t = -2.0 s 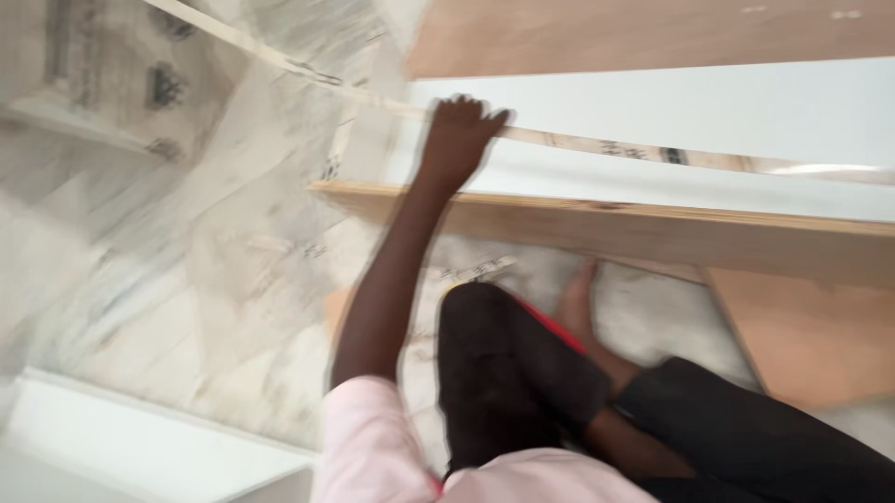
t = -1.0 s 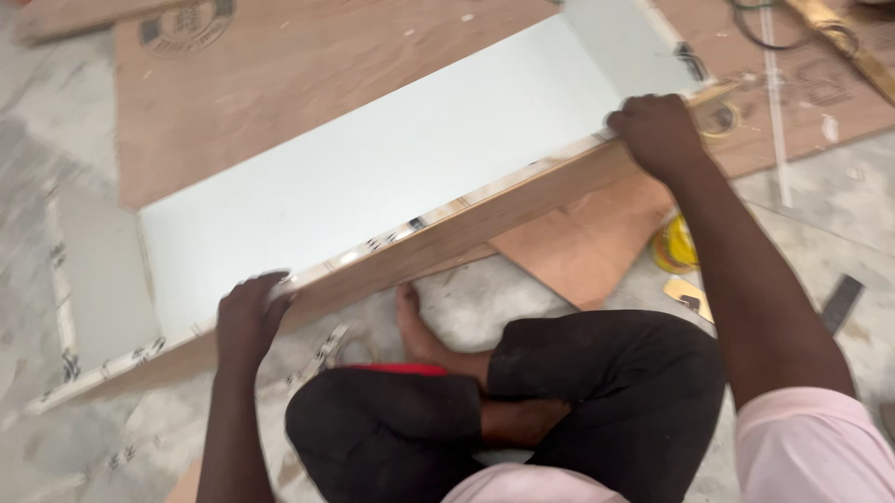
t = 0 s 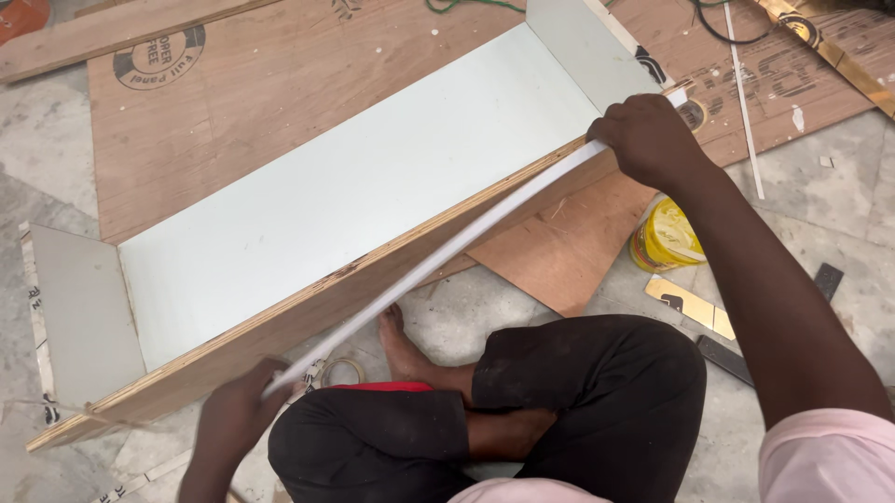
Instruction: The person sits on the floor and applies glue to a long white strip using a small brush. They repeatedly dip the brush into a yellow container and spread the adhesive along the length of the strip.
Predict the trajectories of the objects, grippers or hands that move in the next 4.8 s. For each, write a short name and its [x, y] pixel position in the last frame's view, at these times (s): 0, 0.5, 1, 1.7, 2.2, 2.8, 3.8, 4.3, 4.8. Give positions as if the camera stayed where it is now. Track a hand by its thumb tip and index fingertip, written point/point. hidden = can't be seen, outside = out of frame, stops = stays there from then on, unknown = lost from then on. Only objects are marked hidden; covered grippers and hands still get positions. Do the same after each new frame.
long white edge-banding strip: [399, 288] [480, 335] [542, 311] [568, 315] [571, 310] [581, 313] [581, 309] [593, 308] [645, 321]
small flat white glue spreader: hidden hidden hidden [706, 249] [685, 251] [692, 238] [699, 236] [778, 250] [809, 243]
left hand: [297, 390]/[284, 378] [402, 466]/[388, 412] [589, 244]/[598, 239] [623, 247]/[631, 246] [633, 236]/[642, 237] [644, 238]/[653, 237] [647, 231]/[657, 232] [658, 227]/[671, 223] [714, 252]/[726, 234]
right hand: [616, 136]/[596, 137] [570, 209]/[568, 202] [708, 226]/[711, 211] [725, 239]/[737, 228] [686, 254]/[696, 242] [706, 232]/[705, 234] [699, 240]/[695, 227] [786, 275]/[793, 265] [811, 266]/[822, 260]

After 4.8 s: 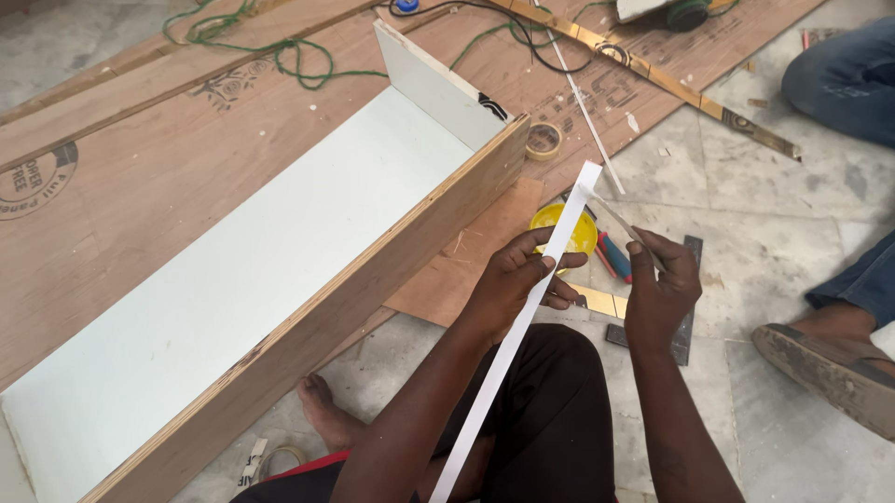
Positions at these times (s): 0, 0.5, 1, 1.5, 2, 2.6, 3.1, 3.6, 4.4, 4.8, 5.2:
long white edge-banding strip: [516, 333] [526, 338] [527, 347] [524, 352] [521, 351] [526, 348] [521, 349] [527, 347] stops
small flat white glue spreader: [625, 226] [633, 234] [702, 204] [672, 217] [694, 204] [677, 176] [688, 186] [670, 178] [610, 250] [633, 219] [645, 218]
left hand: [550, 255]/[561, 235] [565, 265]/[582, 241] [563, 275]/[584, 251] [563, 281]/[586, 251] [555, 283]/[577, 254] [559, 283]/[585, 254] [555, 280]/[578, 249] [559, 280]/[582, 248] [556, 272]/[576, 239] [558, 271]/[575, 236] [560, 267]/[578, 248]
right hand: [635, 245]/[641, 238] [643, 260]/[652, 256] [736, 239]/[746, 245] [720, 244]/[715, 229] [743, 242]/[760, 232] [717, 216]/[717, 212] [715, 228]/[719, 224] [716, 215]/[708, 210] [616, 289]/[624, 263] [661, 263]/[656, 240] [654, 261]/[662, 232]

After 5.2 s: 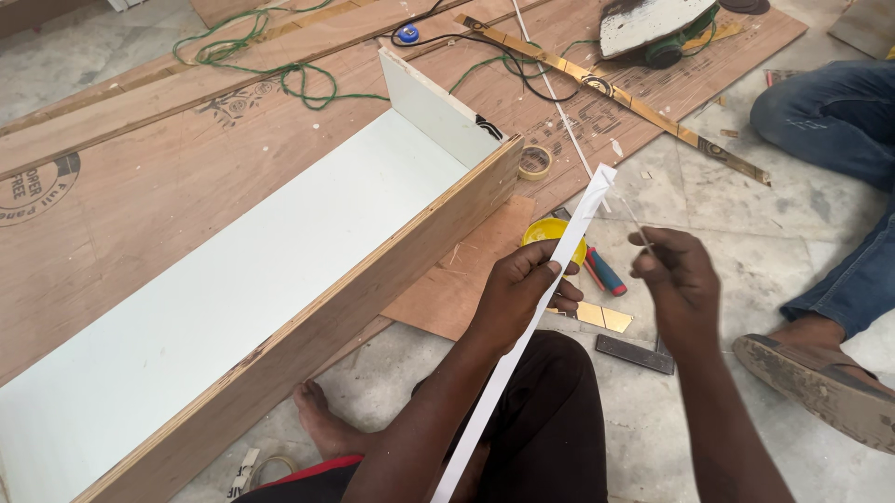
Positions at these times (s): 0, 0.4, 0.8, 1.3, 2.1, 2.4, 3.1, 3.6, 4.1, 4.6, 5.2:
long white edge-banding strip: [526, 335] [526, 333] [524, 324] [525, 318] [519, 310] [517, 310] [517, 302] [522, 300] [517, 300] [519, 298] [521, 290]
small flat white glue spreader: [632, 219] [615, 235] [638, 213] [604, 219] [623, 207] [580, 229] [598, 237] [592, 208] [588, 231] [591, 209] [595, 208]
left hand: [556, 265]/[572, 249] [562, 259]/[579, 246] [552, 268]/[569, 251] [551, 265]/[565, 249] [543, 261]/[561, 242] [544, 260]/[555, 235] [537, 247]/[550, 243] [538, 254]/[555, 233] [533, 264]/[546, 250] [535, 262]/[547, 252] [532, 257]/[550, 243]
right hand: [641, 259]/[647, 234] [611, 273]/[620, 253] [660, 256]/[662, 232] [630, 256]/[627, 232] [653, 249]/[650, 225] [632, 268]/[620, 245] [636, 272]/[631, 248] [631, 245]/[622, 220] [620, 274]/[610, 246] [628, 257]/[616, 229] [610, 253]/[614, 226]

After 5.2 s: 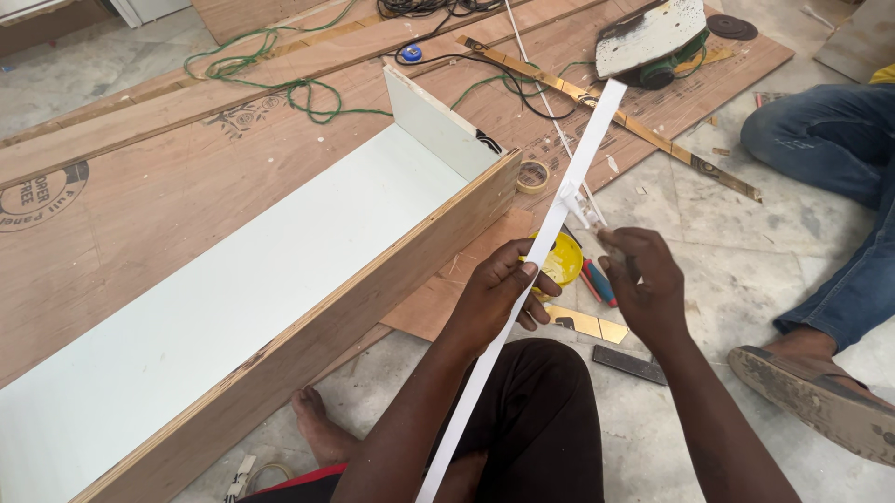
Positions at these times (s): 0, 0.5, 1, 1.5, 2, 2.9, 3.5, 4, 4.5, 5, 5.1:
long white edge-banding strip: [517, 296] [513, 292] [516, 287] [517, 287] [514, 288] [517, 289] [515, 281] [509, 287] [488, 262] [470, 264] [471, 263]
small flat white glue spreader: [589, 218] [602, 218] [572, 227] [585, 239] [591, 253] [557, 229] [561, 239] [572, 230] [570, 254] [539, 259] [541, 260]
left hand: [528, 264]/[546, 251] [524, 274]/[543, 256] [522, 268]/[543, 248] [525, 266]/[541, 253] [519, 273]/[535, 257] [526, 270]/[544, 251] [521, 269]/[540, 249] [516, 264]/[531, 242] [481, 277]/[489, 264] [460, 283]/[472, 273] [460, 281]/[472, 272]
right hand: [604, 262]/[607, 235] [634, 262]/[632, 240] [606, 265]/[599, 242] [625, 287]/[613, 260] [617, 276]/[603, 263] [606, 275]/[583, 249] [609, 273]/[595, 249] [611, 272]/[598, 250] [579, 261]/[575, 260] [544, 262]/[539, 261] [543, 266]/[537, 265]

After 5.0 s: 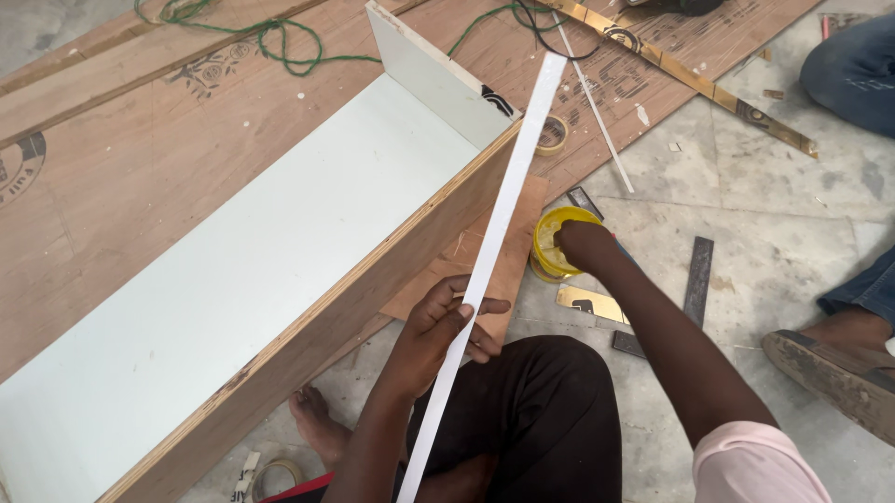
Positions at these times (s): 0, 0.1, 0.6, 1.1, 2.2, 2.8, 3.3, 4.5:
long white edge-banding strip: [480, 277] [482, 275] [478, 273] [508, 301] [535, 325] [540, 305] [531, 312] [528, 297]
small flat white glue spreader: [558, 242] [560, 243] [572, 247] [660, 244] [631, 230] [643, 222] [654, 183] [637, 206]
left hand: [468, 303]/[483, 286] [468, 301]/[483, 285] [465, 298]/[481, 282] [506, 291]/[524, 274] [537, 314]/[558, 294] [530, 315]/[551, 289] [528, 314]/[550, 289] [522, 316]/[545, 279]
right hand: [563, 245]/[557, 243] [562, 249]/[555, 247] [588, 239]/[585, 233] [703, 263]/[686, 253] [659, 276]/[660, 254] [694, 263]/[690, 249] [691, 232]/[693, 209] [670, 255]/[669, 230]

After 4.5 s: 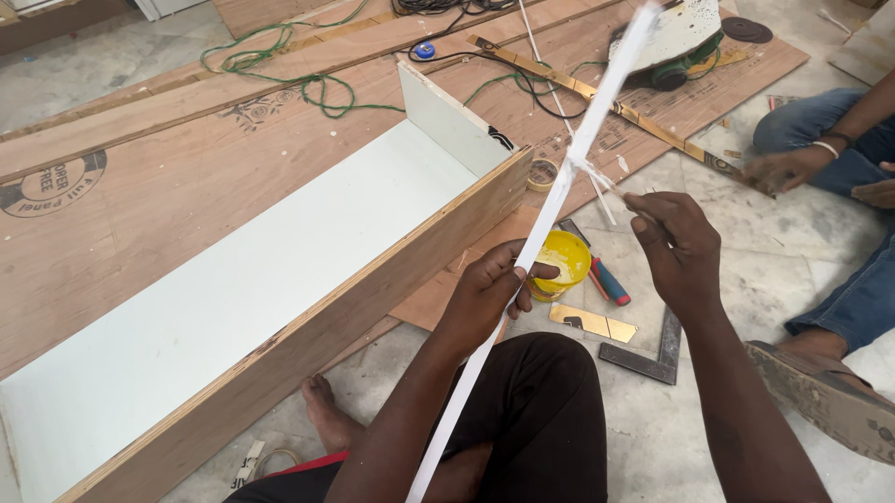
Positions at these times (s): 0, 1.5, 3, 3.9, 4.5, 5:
long white edge-banding strip: [526, 258] [517, 254] [513, 254] [499, 255] [505, 254] [511, 255]
small flat white glue spreader: [607, 187] [568, 195] [580, 183] [586, 231] [556, 219] [541, 227]
left hand: [521, 272]/[540, 246] [511, 265]/[529, 242] [504, 275]/[527, 249] [494, 277]/[515, 251] [503, 267]/[519, 244] [505, 270]/[522, 243]
right hand: [633, 224]/[631, 204] [598, 236]/[595, 214] [606, 227]/[604, 203] [612, 270]/[611, 249] [592, 254]/[587, 231] [583, 263]/[577, 243]

